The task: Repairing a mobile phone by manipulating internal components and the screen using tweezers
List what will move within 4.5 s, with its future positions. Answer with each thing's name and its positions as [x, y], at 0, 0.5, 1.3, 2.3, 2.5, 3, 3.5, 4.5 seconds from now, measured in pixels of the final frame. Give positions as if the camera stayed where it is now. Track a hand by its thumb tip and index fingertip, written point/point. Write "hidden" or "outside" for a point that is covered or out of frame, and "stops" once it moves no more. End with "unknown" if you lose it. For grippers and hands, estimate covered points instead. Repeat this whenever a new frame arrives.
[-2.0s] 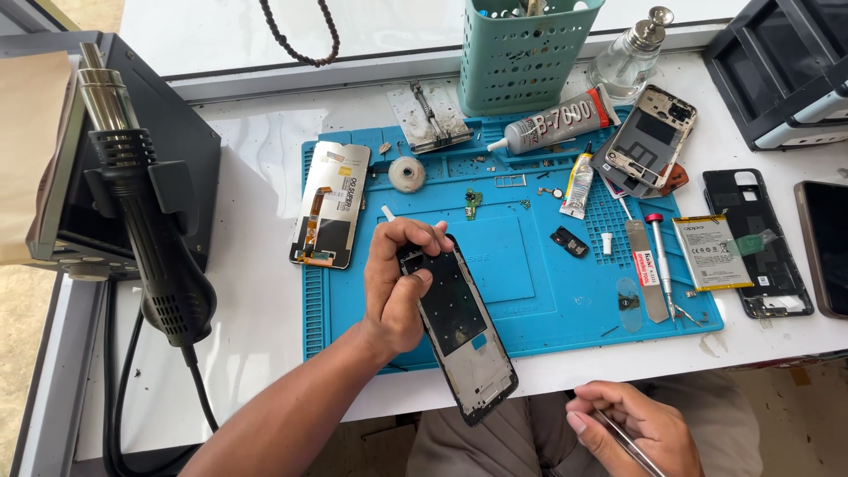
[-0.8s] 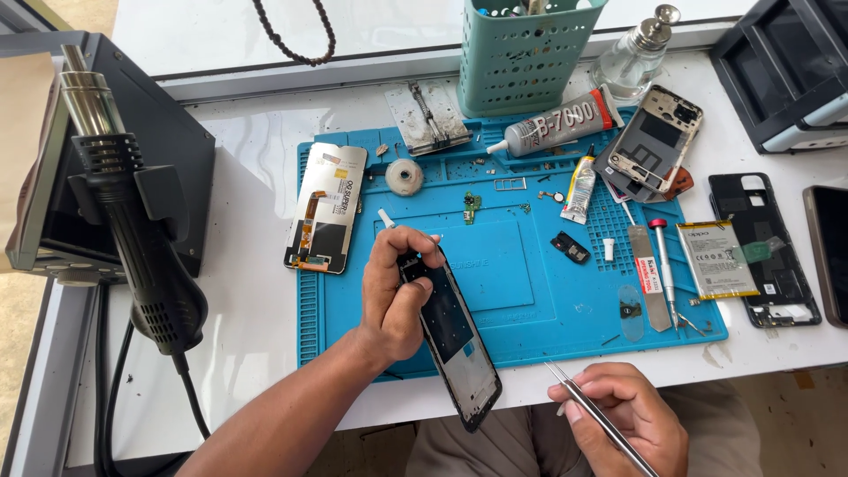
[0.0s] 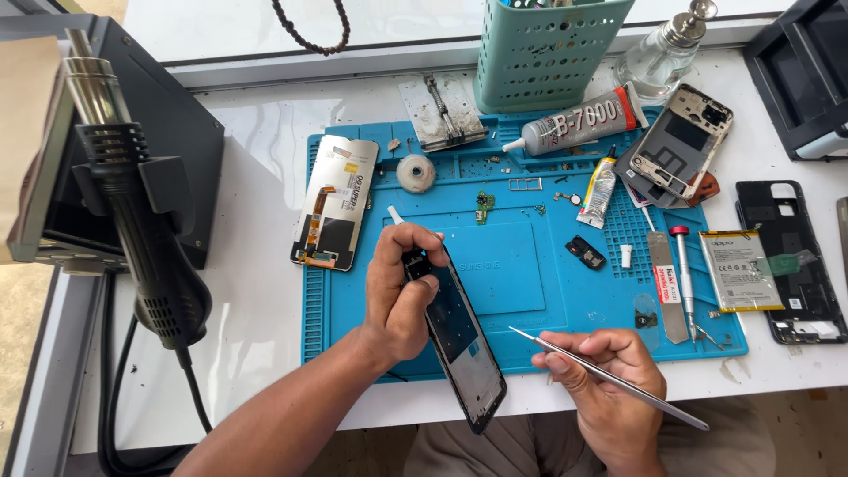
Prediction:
black phone frame: [453, 334] [451, 322] [450, 312] stops
metal tweezers: [608, 378] [609, 389] [602, 418] [600, 421] [600, 421] [587, 434] [570, 423] [570, 424]
left hand: [427, 283]/[436, 248] [427, 277]/[424, 245] [419, 266]/[420, 240] [423, 269]/[421, 238] [423, 268]/[421, 238] [421, 264]/[423, 234] stops
right hand: [554, 360]/[581, 352] [559, 367]/[577, 363] [543, 374]/[560, 385] [545, 379]/[556, 387] [546, 380]/[556, 386] [539, 389]/[548, 388] [521, 375]/[532, 378] [522, 375]/[534, 381]

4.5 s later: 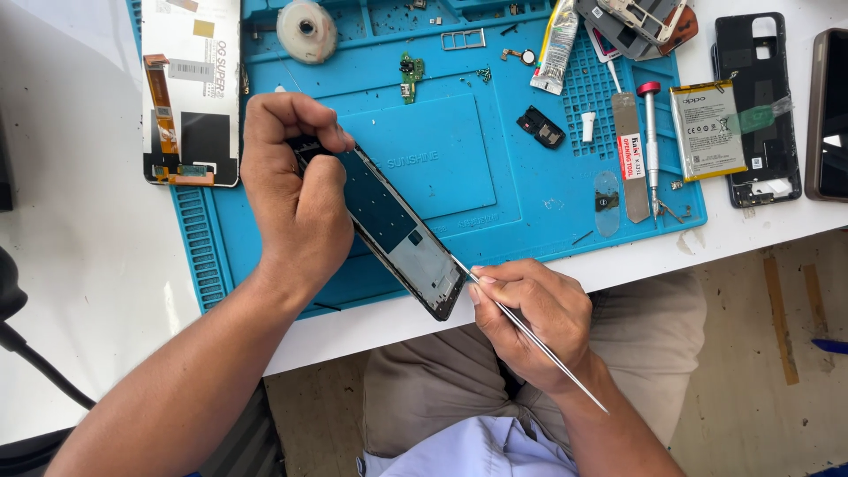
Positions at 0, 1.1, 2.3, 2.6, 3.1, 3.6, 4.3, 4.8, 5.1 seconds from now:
metal tweezers: [529, 333] [510, 306] [510, 303] [540, 309] [537, 309] [524, 311] [534, 312] stops
right hand: [473, 287]/[487, 292] [452, 263]/[461, 268] [450, 262]/[464, 267] [475, 269]/[486, 272] [472, 270]/[481, 270] [461, 266]/[474, 273] stops

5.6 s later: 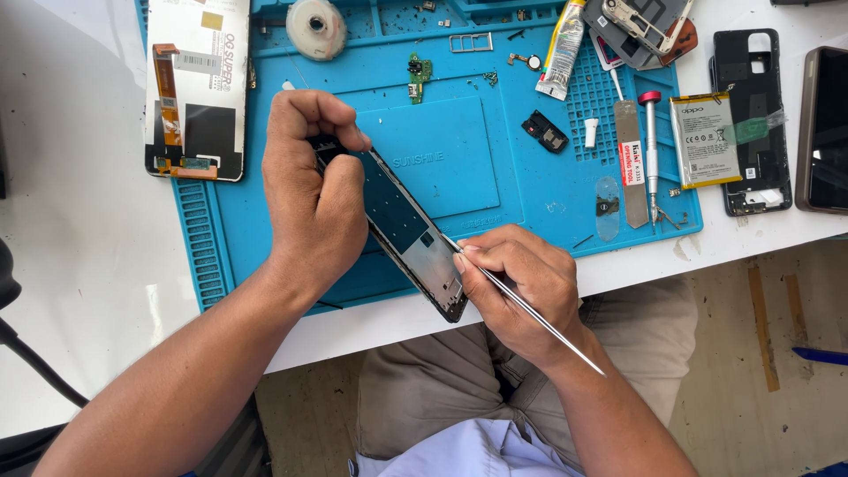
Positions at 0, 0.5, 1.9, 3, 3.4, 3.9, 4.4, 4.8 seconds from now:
black phone frame: [392, 224] [402, 229] [406, 235] [405, 234] [400, 230] stops
metal tweezers: [523, 305] [531, 288] [517, 208] [537, 264] [525, 300] [534, 305] stops
right hand: [460, 256]/[467, 260] [459, 248]/[465, 252] [435, 226]/[482, 213] [483, 264]/[484, 238] [481, 275]/[496, 273] [494, 280]/[508, 282] stops

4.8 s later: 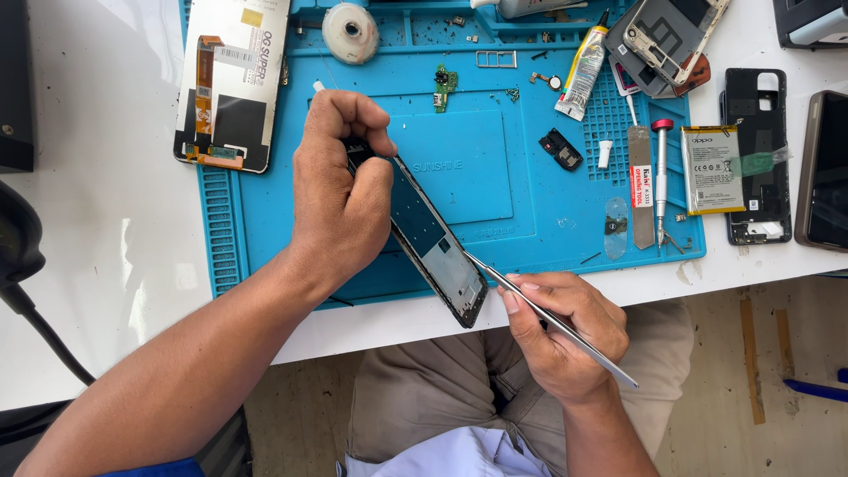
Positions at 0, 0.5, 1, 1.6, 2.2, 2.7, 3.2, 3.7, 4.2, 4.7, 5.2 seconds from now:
metal tweezers: [550, 319] [547, 324] [552, 331] [552, 333] [539, 318] [528, 306] [543, 320] [535, 317] [529, 309] [516, 295] [540, 320]
right hand: [507, 293]/[525, 295] [507, 295]/[519, 300] [514, 302]/[529, 305] [514, 304]/[527, 306] [501, 285]/[514, 294] [492, 275]/[500, 280] [505, 289]/[518, 292] [498, 286]/[507, 289] [489, 277]/[498, 280] [479, 265]/[487, 267] [500, 287]/[508, 289]

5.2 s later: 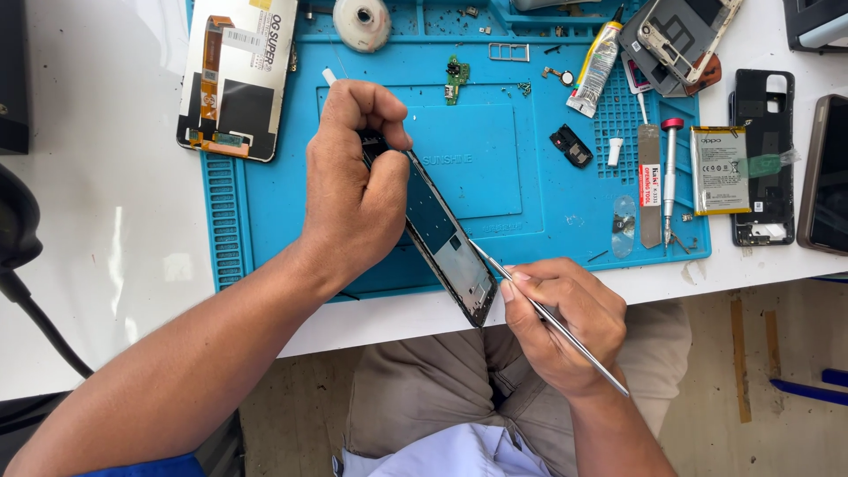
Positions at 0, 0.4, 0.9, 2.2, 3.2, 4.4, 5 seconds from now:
metal tweezers: [549, 317] [540, 304] [534, 294] [525, 280] [527, 286] [509, 251] [519, 258]
right hand: [508, 283]/[516, 285] [501, 271]/[510, 276] [494, 261]/[503, 267] [486, 247]/[494, 252] [490, 254]/[497, 259] [469, 219]/[478, 225] [474, 230]/[485, 225]

